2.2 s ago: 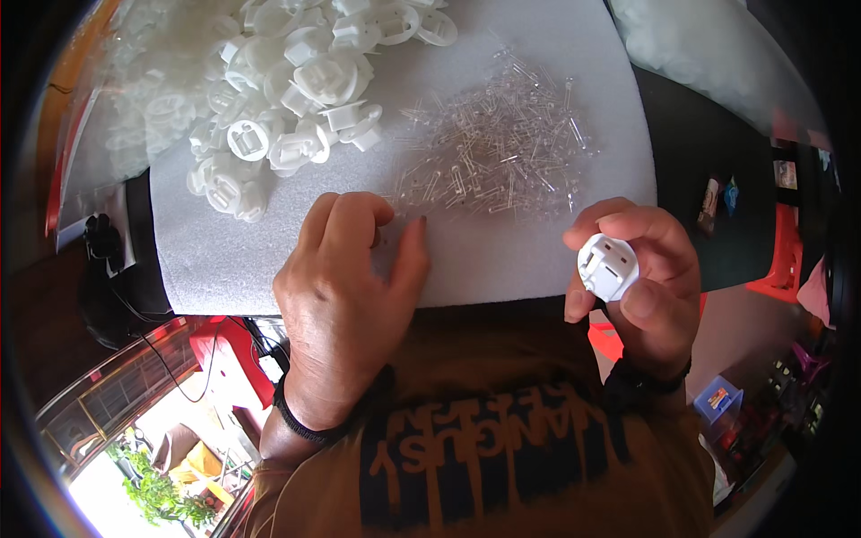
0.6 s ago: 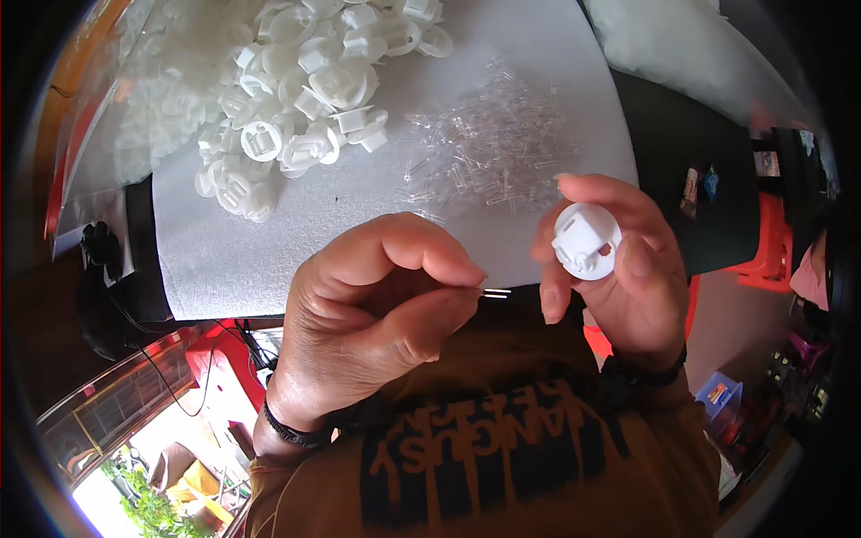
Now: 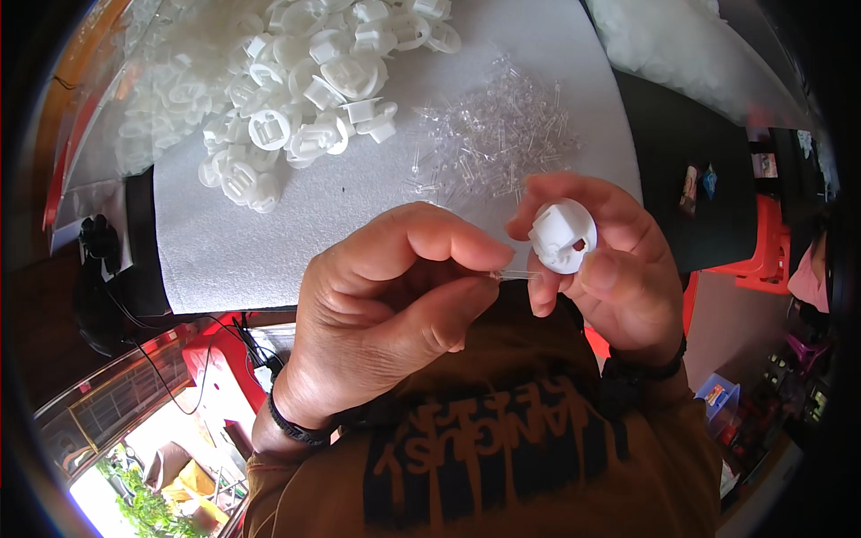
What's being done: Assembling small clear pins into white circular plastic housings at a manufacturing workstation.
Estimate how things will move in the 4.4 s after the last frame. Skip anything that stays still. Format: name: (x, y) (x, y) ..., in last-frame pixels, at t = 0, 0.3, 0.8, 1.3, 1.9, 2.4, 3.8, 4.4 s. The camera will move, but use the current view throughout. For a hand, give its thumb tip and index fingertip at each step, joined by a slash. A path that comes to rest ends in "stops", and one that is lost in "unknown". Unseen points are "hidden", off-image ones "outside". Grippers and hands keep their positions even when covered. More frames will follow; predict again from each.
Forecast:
white circular plastic housing: (562, 235) (573, 244) (570, 252) (568, 256) (555, 270) hidden hidden hidden
small clear two-legged pin: (509, 274) (538, 275) (545, 271) (542, 279) hidden hidden hidden hidden
white circular plastic housing: (239, 180) (239, 180) (239, 180) (239, 180) (239, 180) (239, 180) (243, 180) (486, 301)
left hand: (471, 287)/(489, 255) (488, 290)/(506, 264) (501, 291)/(523, 261) (511, 298)/(525, 271) (520, 307)/(524, 285) (380, 282)/(374, 256) (259, 194)/(222, 184) (465, 344)/(460, 252)
right hand: (593, 258)/(527, 172) (610, 252)/(531, 199) (612, 257)/(526, 214) (598, 297)/(550, 198) (565, 326)/(535, 226) unknown

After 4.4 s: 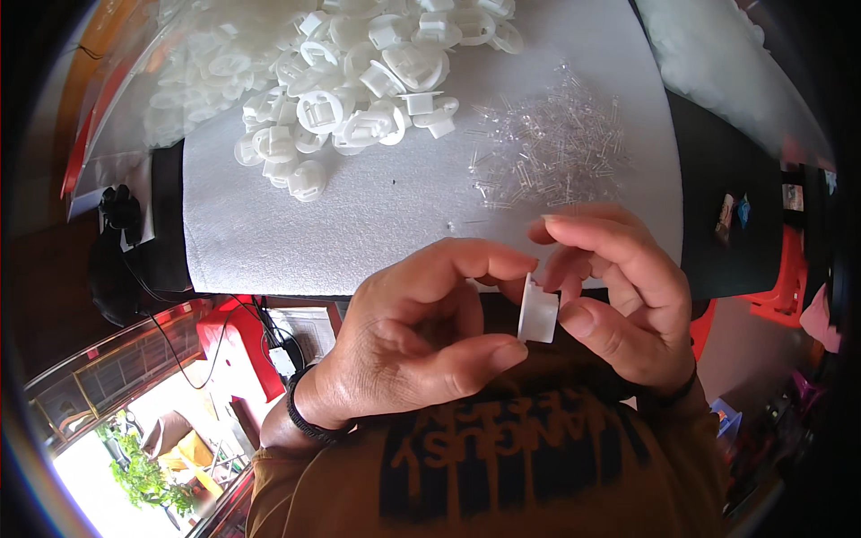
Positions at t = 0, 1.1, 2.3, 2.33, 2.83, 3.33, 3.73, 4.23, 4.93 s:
white circular plastic housing: (538, 311) (588, 287) (639, 246) (638, 245) (632, 250) (625, 268) (620, 270) stops
small clear two-legged pin: (470, 222) (470, 222) (427, 231) (429, 231) (490, 250) (609, 291) (614, 286) (615, 283) (608, 284)
left hand: (511, 351)/(512, 257) (501, 297)/(501, 278) (410, 247)/(413, 231) (411, 246)/(415, 229) (423, 254)/(444, 219) (580, 292)/(561, 257) (575, 302)/(567, 269) (570, 296)/(576, 266) (555, 297)/(572, 274)
right hand: (572, 306)/(556, 233) (593, 328)/(577, 248) (663, 269)/(618, 185) (663, 269)/(618, 184) (660, 281)/(610, 188) (654, 299)/(621, 210) (639, 310)/(617, 213) (637, 311)/(619, 223) (631, 318)/(622, 230)

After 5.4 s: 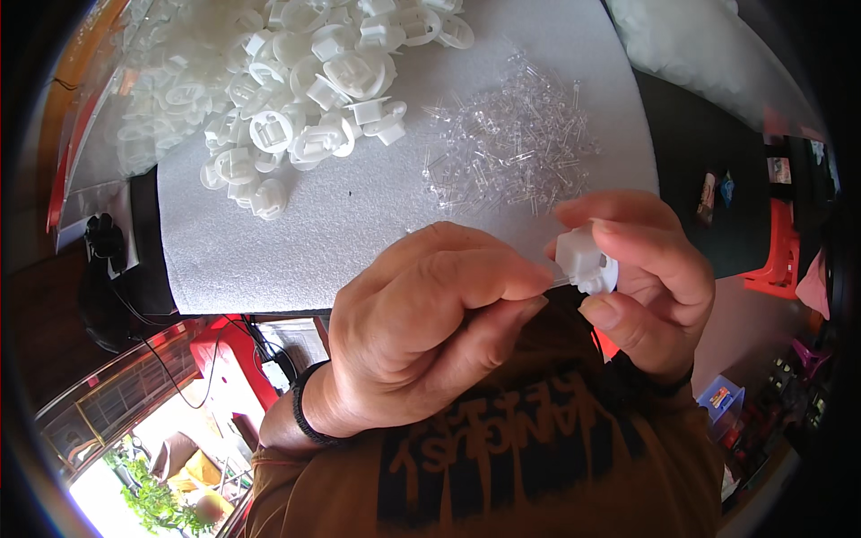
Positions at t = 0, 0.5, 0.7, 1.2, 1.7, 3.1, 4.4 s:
white circular plastic housing: (588, 261) (570, 273) (567, 285) (547, 282) hidden hidden hidden
small clear two-legged pin: (560, 280) (535, 289) (537, 301) hidden hidden hidden hidden
white circular plastic housing: (269, 199) (269, 199) (269, 199) (269, 199) (269, 199) (627, 257) (569, 223)
left hand: (515, 306)/(529, 283) (513, 306)/(512, 278) (515, 321)/(513, 295) (514, 304)/(516, 278) (287, 245)/(271, 223) (498, 252)/(545, 179) (250, 482)/(107, 307)
right hand: (591, 312)/(591, 230) (573, 326)/(571, 238) (570, 343)/(569, 254) (554, 329)/(542, 252) unknown

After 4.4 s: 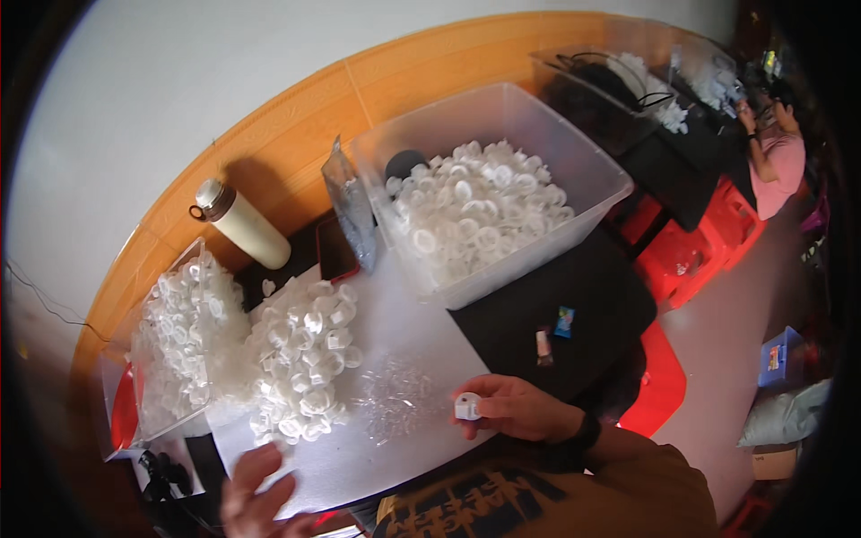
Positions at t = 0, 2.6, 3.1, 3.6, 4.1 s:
white circular plastic housing: (468, 406) (486, 385) (482, 391) (484, 395) (493, 401)
left hand: (305, 527)/(271, 476) outside (378, 463)/(374, 445) (360, 442)/(360, 421) (368, 395)/(371, 373)
right hand: (479, 408)/(452, 399) (524, 360)/(491, 364) (524, 376)/(490, 376) (517, 392)/(483, 390) (511, 403)/(481, 392)

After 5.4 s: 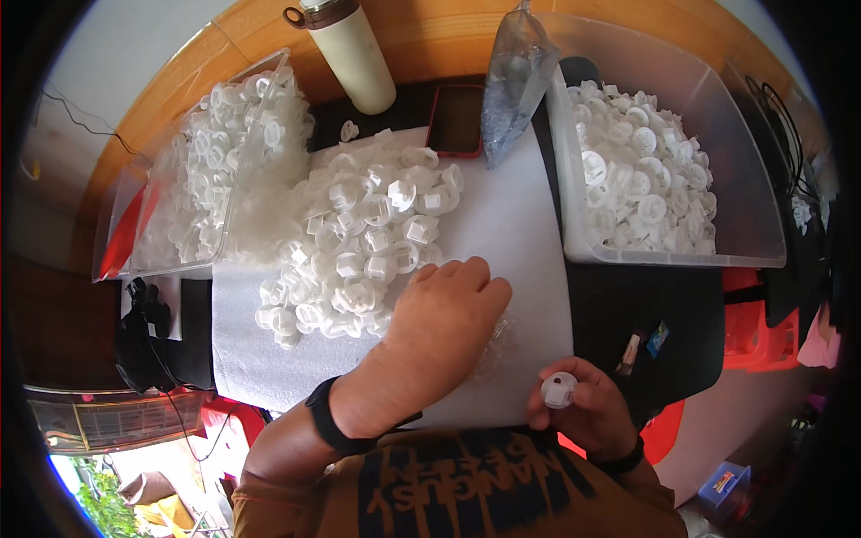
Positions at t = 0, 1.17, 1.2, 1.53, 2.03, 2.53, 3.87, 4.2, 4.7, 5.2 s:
white circular plastic housing: (558, 390) (412, 398) (414, 397) (424, 390) (438, 372) (437, 374) hidden hidden hidden hidden
small clear two-legged pin: hidden (385, 413) (386, 412) (410, 401) (406, 391) (417, 389) hidden hidden hidden hidden
left hand: (480, 313)/(485, 304) (365, 422)/(369, 405) (366, 422)/(371, 405) (395, 405)/(384, 397) (393, 400)/(386, 394) (404, 400)/(394, 391) (448, 417)/(458, 399) (474, 432)/(488, 425) (462, 442)/(491, 425) (376, 421)/(380, 397)
right hand: (583, 390)/(542, 374) (442, 425)/(411, 369) (443, 423)/(411, 368) (451, 418)/(422, 363) (450, 408)/(440, 368) (450, 398)/(428, 377) (633, 249)/(696, 163) (565, 356)/(617, 272) (508, 406)/(504, 382) (487, 366)/(467, 331)

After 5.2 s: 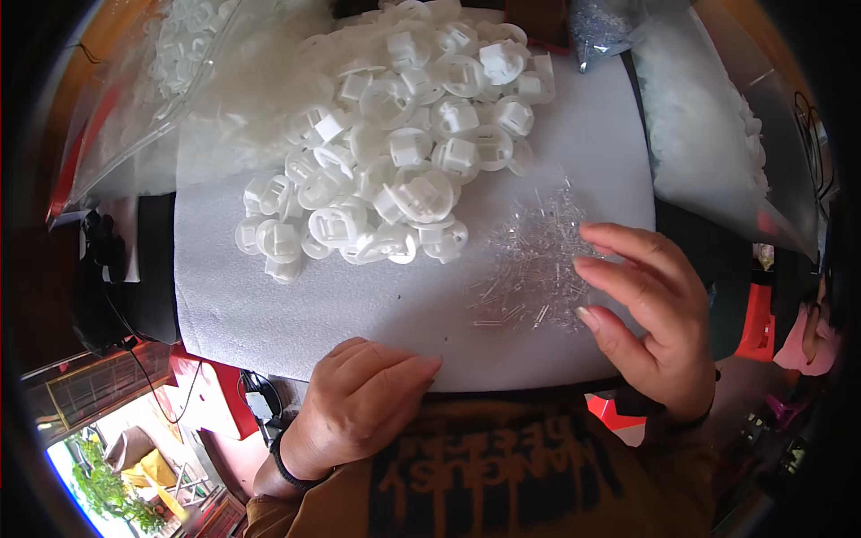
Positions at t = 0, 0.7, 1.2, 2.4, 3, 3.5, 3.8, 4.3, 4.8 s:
white circular plastic housing: (518, 156) (518, 156) (519, 159) (607, 328) (618, 331) (617, 337) (614, 335) (605, 335) (596, 340)
small clear two-legged pin: hidden hidden hidden (516, 355) (577, 357) (590, 352) (577, 356) (581, 354) hidden
left hand: (418, 388)/(434, 358) (419, 358)/(431, 338) (447, 345)/(470, 322) (456, 360)/(481, 350) (537, 374)/(544, 348) (551, 368)/(566, 345) (546, 368)/(563, 349) (542, 366)/(564, 346) (549, 370)/(565, 346)
right hand: (591, 315)/(585, 268) (552, 193)/(547, 153) (537, 185)/(536, 161) (610, 381)/(592, 287) (640, 366)/(602, 270) (626, 379)/(610, 286) (621, 379)/(606, 290) (601, 373)/(599, 288) (579, 381)/(588, 300)

